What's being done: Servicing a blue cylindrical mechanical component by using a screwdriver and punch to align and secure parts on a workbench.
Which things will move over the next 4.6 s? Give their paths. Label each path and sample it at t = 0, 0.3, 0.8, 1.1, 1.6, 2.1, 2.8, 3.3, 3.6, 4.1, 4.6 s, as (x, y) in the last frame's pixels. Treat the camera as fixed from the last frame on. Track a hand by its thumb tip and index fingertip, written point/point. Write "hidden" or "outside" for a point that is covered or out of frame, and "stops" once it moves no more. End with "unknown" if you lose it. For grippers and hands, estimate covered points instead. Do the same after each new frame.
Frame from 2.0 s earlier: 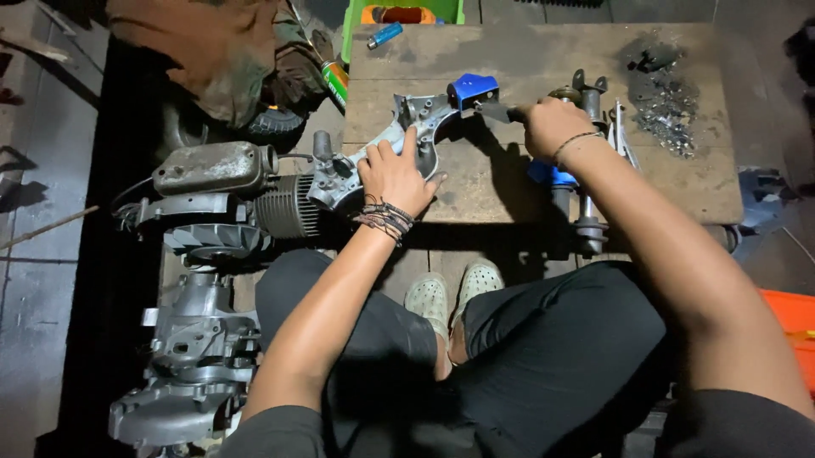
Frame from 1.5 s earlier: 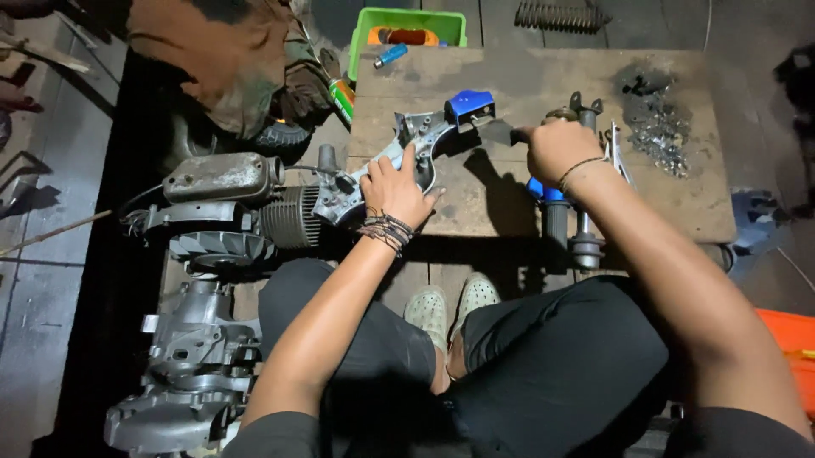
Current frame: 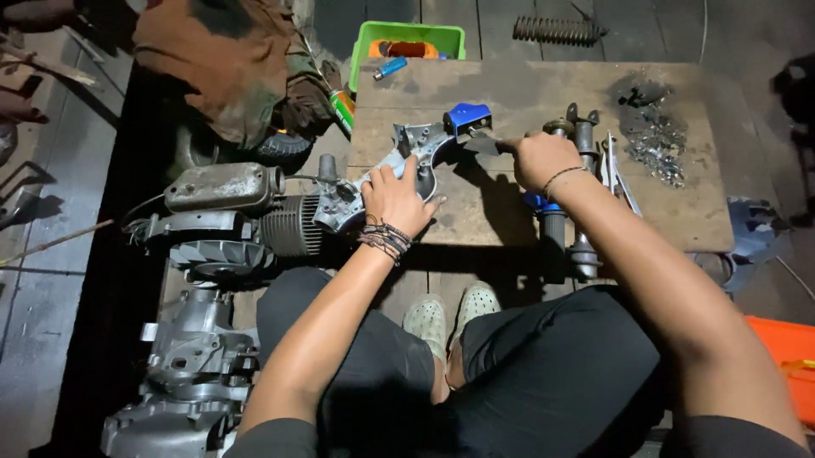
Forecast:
black flat brush: (495, 145) (504, 143) (542, 165) (506, 144) (541, 150) (504, 154) (542, 140) (513, 146) (512, 144) (516, 144) (547, 153)
left hand: (442, 204)/(412, 158) (441, 207)/(414, 160) (439, 209)/(419, 159) (439, 209)/(415, 160) (433, 205)/(407, 160) (437, 213)/(415, 162) (443, 217)/(432, 162) (434, 208)/(413, 161) (443, 206)/(420, 160) (439, 209)/(414, 162) (434, 206)/(412, 160)
right hand: (516, 161)/(514, 156) (524, 162)/(520, 156) (559, 180)/(563, 172) (528, 161)/(527, 156) (560, 163)/(571, 164) (528, 165)/(532, 163) (563, 149)/(566, 156) (542, 158)/(542, 157) (538, 159)/(539, 157) (538, 152)/(532, 153) (563, 156)/(569, 161)

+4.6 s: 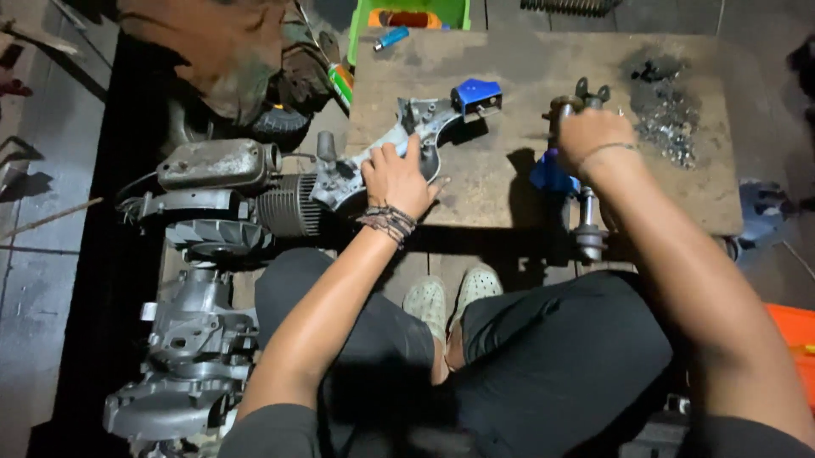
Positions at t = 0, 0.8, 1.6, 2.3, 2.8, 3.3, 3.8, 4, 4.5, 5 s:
black flat brush: (554, 131) (504, 120) (500, 116) (516, 111) (518, 112) (531, 130) (533, 142) (512, 136) (511, 127) (537, 125)
right hand: (571, 135)/(577, 139) (526, 132)/(523, 124) (528, 128)/(520, 114) (540, 126)/(531, 114) (545, 139)/(539, 117) (550, 142)/(554, 132) (536, 152)/(541, 145) (522, 147)/(515, 135) (536, 135)/(524, 128) (565, 131)/(570, 132)

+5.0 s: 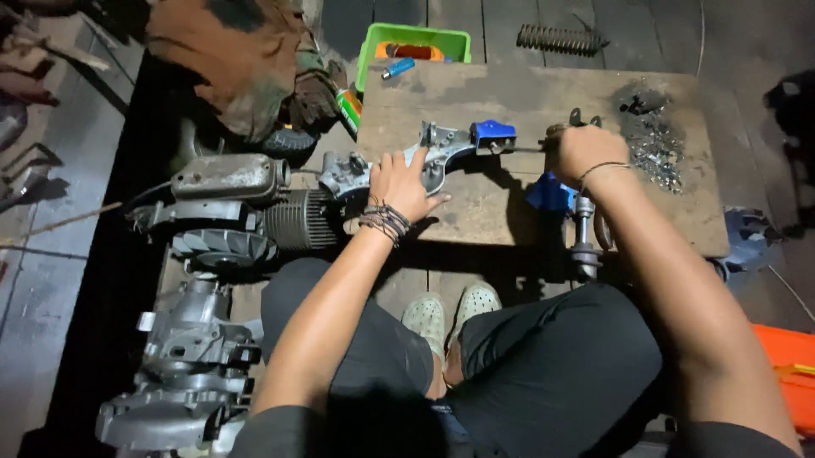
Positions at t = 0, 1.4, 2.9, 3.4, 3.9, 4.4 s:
blue and silver handlebar housing: (407, 160) (424, 164) (416, 168) (406, 167) stops
black flat brush: (535, 149) (512, 136) (524, 109) (490, 144) (491, 131) (486, 140)
left hand: (448, 198)/(422, 151) (461, 217)/(455, 169) (458, 219)/(447, 166) (450, 218)/(438, 161) stops
right hand: (561, 155)/(566, 156) (536, 143)/(529, 138) (539, 135)/(537, 127) (499, 158)/(503, 153) (495, 152)/(501, 144) (502, 150)/(508, 148)

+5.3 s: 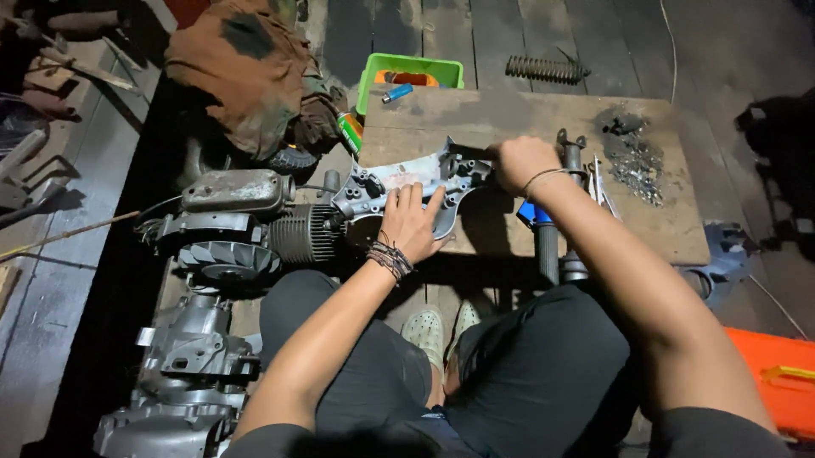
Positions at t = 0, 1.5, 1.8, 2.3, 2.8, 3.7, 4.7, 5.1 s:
blue and silver handlebar housing: (410, 183) (411, 182) (406, 184) (403, 185) (444, 165) (447, 170) (454, 173) (458, 177)
black flat brush: (484, 153) (493, 166) (492, 156) (533, 114) (570, 91) (497, 133) (478, 155) (510, 123)
left hand: (451, 233)/(441, 188) (445, 236)/(442, 186) (448, 236)/(438, 187) (440, 214)/(411, 179) (424, 163)/(405, 157) (426, 170)/(397, 163) (446, 175)/(415, 161) (447, 178)/(413, 163)
right hand: (491, 168)/(502, 161) (515, 158)/(517, 164) (513, 159)/(516, 161) (555, 125)/(550, 129) (577, 104)/(577, 86) (526, 145)/(514, 139) (496, 164)/(484, 151) (544, 136)/(537, 132)

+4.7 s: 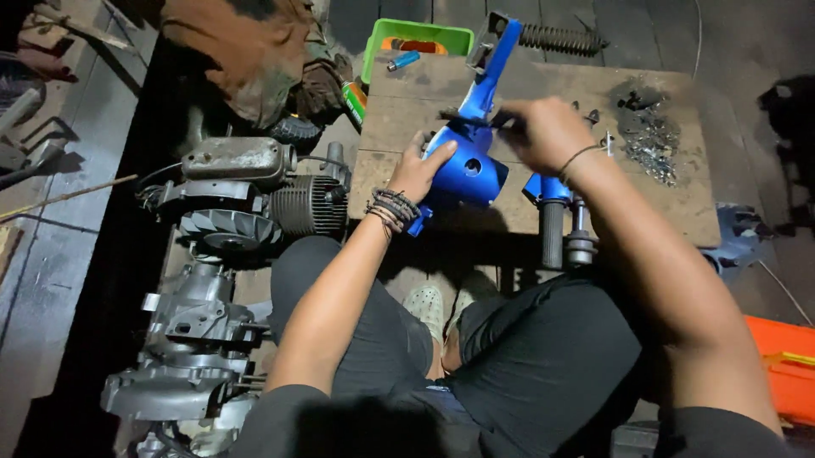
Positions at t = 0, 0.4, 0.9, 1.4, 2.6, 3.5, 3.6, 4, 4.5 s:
black flat brush: (486, 123) (522, 89) (607, 47) (491, 126) (493, 111) (489, 117) (480, 131) (495, 106) (487, 134)
left hand: (452, 143)/(420, 130) (453, 146)/(418, 131) (452, 152)/(423, 136) (448, 148)/(431, 142) (437, 140)/(411, 134) (443, 146)/(409, 137) (441, 147)/(413, 137) stops
right hand: (505, 133)/(493, 119) (558, 103)/(550, 99) (603, 58)/(615, 49) (518, 138)/(514, 127) (509, 130)/(504, 118) (505, 137)/(502, 134) (495, 154)/(490, 142) (514, 123)/(513, 114) (499, 149)/(494, 140)

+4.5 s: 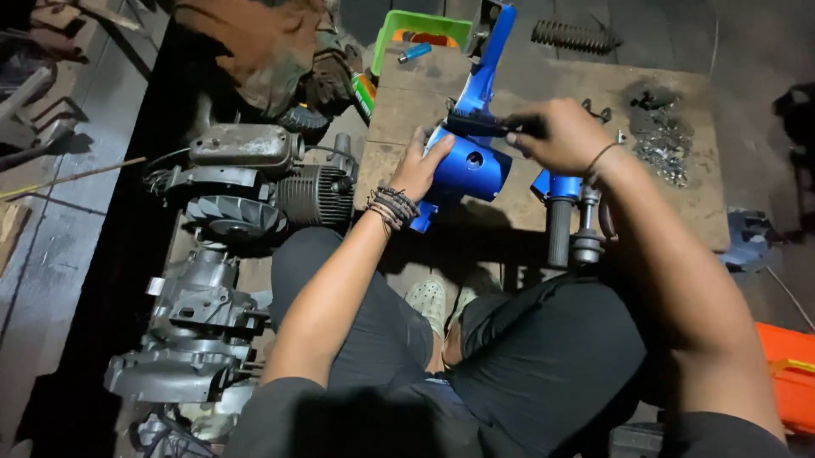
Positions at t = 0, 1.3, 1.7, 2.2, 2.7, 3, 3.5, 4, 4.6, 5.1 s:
blue and silver handlebar housing: (466, 137) (446, 126) (429, 121) (434, 132) (431, 128) (434, 130) (440, 134) (449, 143) (439, 136) (450, 131)
black flat brush: (497, 126) (522, 108) (503, 132) (476, 136) (499, 120) (479, 140) (490, 130) (489, 114) (513, 122) (501, 119)
left hand: (452, 137)/(425, 129) (430, 132)/(399, 129) (409, 126)/(397, 125) (406, 137)/(393, 122) (405, 135)/(397, 124) (411, 134)/(404, 125) (415, 141)/(410, 137) (431, 151)/(415, 133) (403, 148)/(378, 135) (431, 141)/(407, 129)
right hand: (508, 142)/(504, 132) (522, 129)/(522, 131) (508, 147)/(508, 142) (493, 167)/(494, 150) (521, 134)/(527, 137) (487, 154)/(487, 147) (513, 154)/(516, 146) (496, 139)/(502, 151) (517, 149)/(527, 156) (496, 140)/(510, 145)

